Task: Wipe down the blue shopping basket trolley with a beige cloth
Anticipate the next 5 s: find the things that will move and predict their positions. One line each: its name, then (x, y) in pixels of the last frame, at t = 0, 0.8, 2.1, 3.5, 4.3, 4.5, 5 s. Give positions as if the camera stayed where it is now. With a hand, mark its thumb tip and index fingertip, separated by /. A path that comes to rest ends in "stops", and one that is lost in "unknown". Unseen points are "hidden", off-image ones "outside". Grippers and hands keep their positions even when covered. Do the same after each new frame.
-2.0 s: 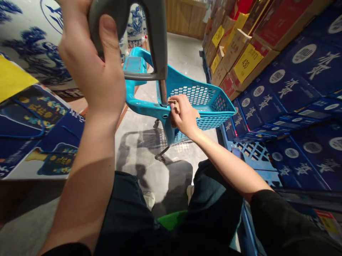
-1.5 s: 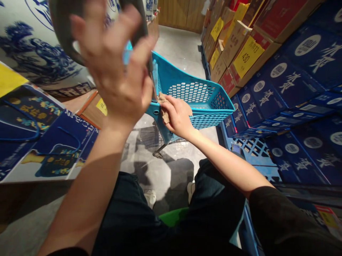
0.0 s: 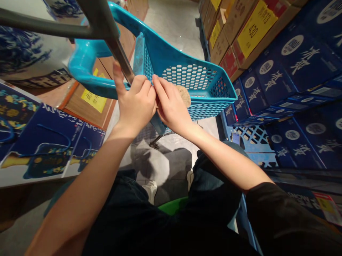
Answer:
beige cloth: (182, 96) (174, 95) (165, 78) (175, 80) (176, 81) (159, 78) (158, 77)
left hand: (158, 94)/(164, 90) (163, 97)/(161, 93) (159, 76)/(157, 76) (158, 82)/(160, 75) (157, 82)/(156, 80) (156, 82)/(155, 81) (157, 81)/(157, 83)
right hand: (158, 100)/(146, 80) (172, 100)/(167, 87) (164, 88)/(158, 74) (174, 85)/(166, 76) (174, 86)/(165, 79) (170, 89)/(154, 76) (169, 88)/(155, 80)

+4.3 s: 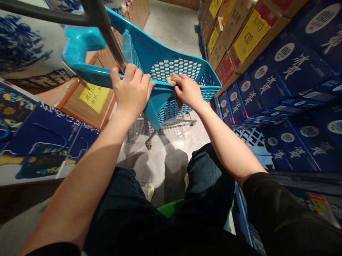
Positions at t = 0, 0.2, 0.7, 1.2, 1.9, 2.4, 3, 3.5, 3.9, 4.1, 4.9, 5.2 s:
beige cloth: (175, 83) (158, 80) (157, 79) (168, 82) (175, 84) (179, 81) (164, 81) (160, 80) (164, 80) (175, 81) (157, 79) (176, 81)
right hand: (172, 88)/(164, 81) (168, 90)/(153, 78) (168, 90)/(154, 81) (174, 89)/(163, 83) (178, 92)/(167, 81) (179, 89)/(171, 82) (173, 92)/(160, 80) (169, 90)/(156, 83) (171, 90)/(161, 83) (175, 88)/(168, 84) (166, 93)/(153, 82) (174, 87)/(169, 84)

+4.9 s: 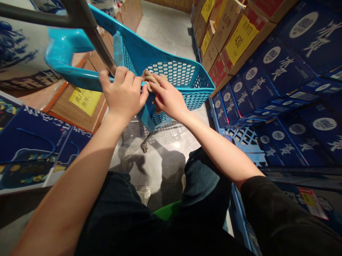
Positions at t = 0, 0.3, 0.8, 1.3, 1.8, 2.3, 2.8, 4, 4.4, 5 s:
beige cloth: (150, 80) (169, 82) (175, 84) (176, 84) (177, 84) (175, 83) (167, 81) (154, 82) (163, 82) (155, 81)
right hand: (159, 95)/(146, 84) (168, 89)/(163, 85) (176, 89)/(169, 86) (176, 89)/(171, 88) (177, 89)/(172, 88) (173, 90)/(168, 84) (170, 91)/(161, 87) (161, 93)/(149, 86) (167, 92)/(158, 85) (164, 94)/(152, 86)

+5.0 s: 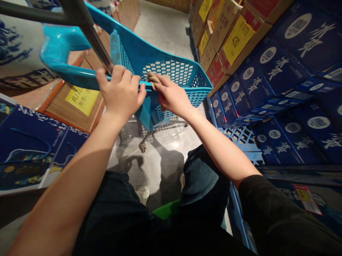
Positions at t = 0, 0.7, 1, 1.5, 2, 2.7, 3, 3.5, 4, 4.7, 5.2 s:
beige cloth: (153, 80) (159, 82) (165, 81) (161, 80) (164, 81) (156, 83) (172, 82) (170, 81) (173, 82) (161, 81) (158, 80)
left hand: (145, 85)/(150, 83) (145, 87)/(149, 79) (145, 86)/(149, 78) (145, 87)/(150, 78) (147, 89)/(152, 78) (147, 87)/(151, 79) (149, 92)/(153, 77) (146, 88)/(150, 78) (148, 88)/(152, 78) (145, 87)/(151, 81) (144, 86)/(151, 81)
right hand: (162, 94)/(151, 85) (168, 91)/(156, 84) (171, 92)/(162, 84) (166, 91)/(157, 84) (170, 92)/(162, 86) (164, 92)/(151, 87) (176, 89)/(169, 86) (174, 90)/(169, 86) (176, 88)/(170, 86) (168, 91)/(160, 87) (167, 93)/(156, 86)

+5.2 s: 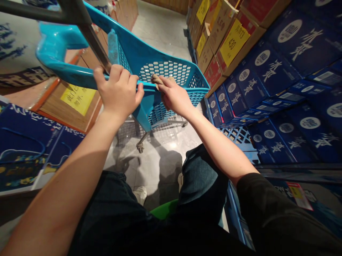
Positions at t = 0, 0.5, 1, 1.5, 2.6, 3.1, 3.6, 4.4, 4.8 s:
beige cloth: (156, 80) (167, 82) (176, 84) (179, 83) (176, 83) (175, 84) (186, 87) (189, 92) (186, 90)
left hand: (142, 86)/(149, 81) (142, 85)/(149, 80) (143, 86)/(149, 81) (147, 93)/(150, 76) (148, 96)/(150, 80) (145, 87)/(147, 81) (134, 82)/(134, 82) (137, 83)/(132, 74) (136, 83)/(131, 75)
right hand: (165, 93)/(154, 87) (172, 93)/(163, 87) (177, 92)/(172, 85) (181, 89)/(174, 84) (179, 90)/(171, 87) (179, 91)/(171, 87) (187, 91)/(181, 91) (188, 93)/(186, 94) (187, 94)/(183, 94)

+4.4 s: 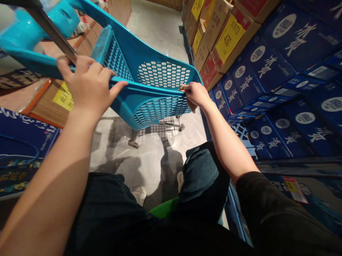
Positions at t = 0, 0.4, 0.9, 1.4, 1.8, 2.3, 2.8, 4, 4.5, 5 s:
beige cloth: (185, 90) (182, 89) (182, 90) (180, 89) (191, 90) (191, 90) (186, 89) (151, 84) stops
left hand: (130, 82)/(125, 73) (129, 82)/(124, 74) (130, 82)/(126, 74) (130, 82)/(128, 75) (132, 82)/(123, 77) (133, 84)/(123, 80) (133, 84)/(126, 79) (135, 86)/(133, 84) (136, 91)/(139, 82) (139, 95)/(141, 81)
right hand: (184, 91)/(182, 92) (183, 93)/(179, 93) (185, 93)/(180, 93) (183, 93)/(176, 93) (192, 93)/(186, 93) (193, 92)/(188, 93) (186, 92)/(184, 93) (158, 95)/(151, 92) (158, 95)/(152, 94) unknown

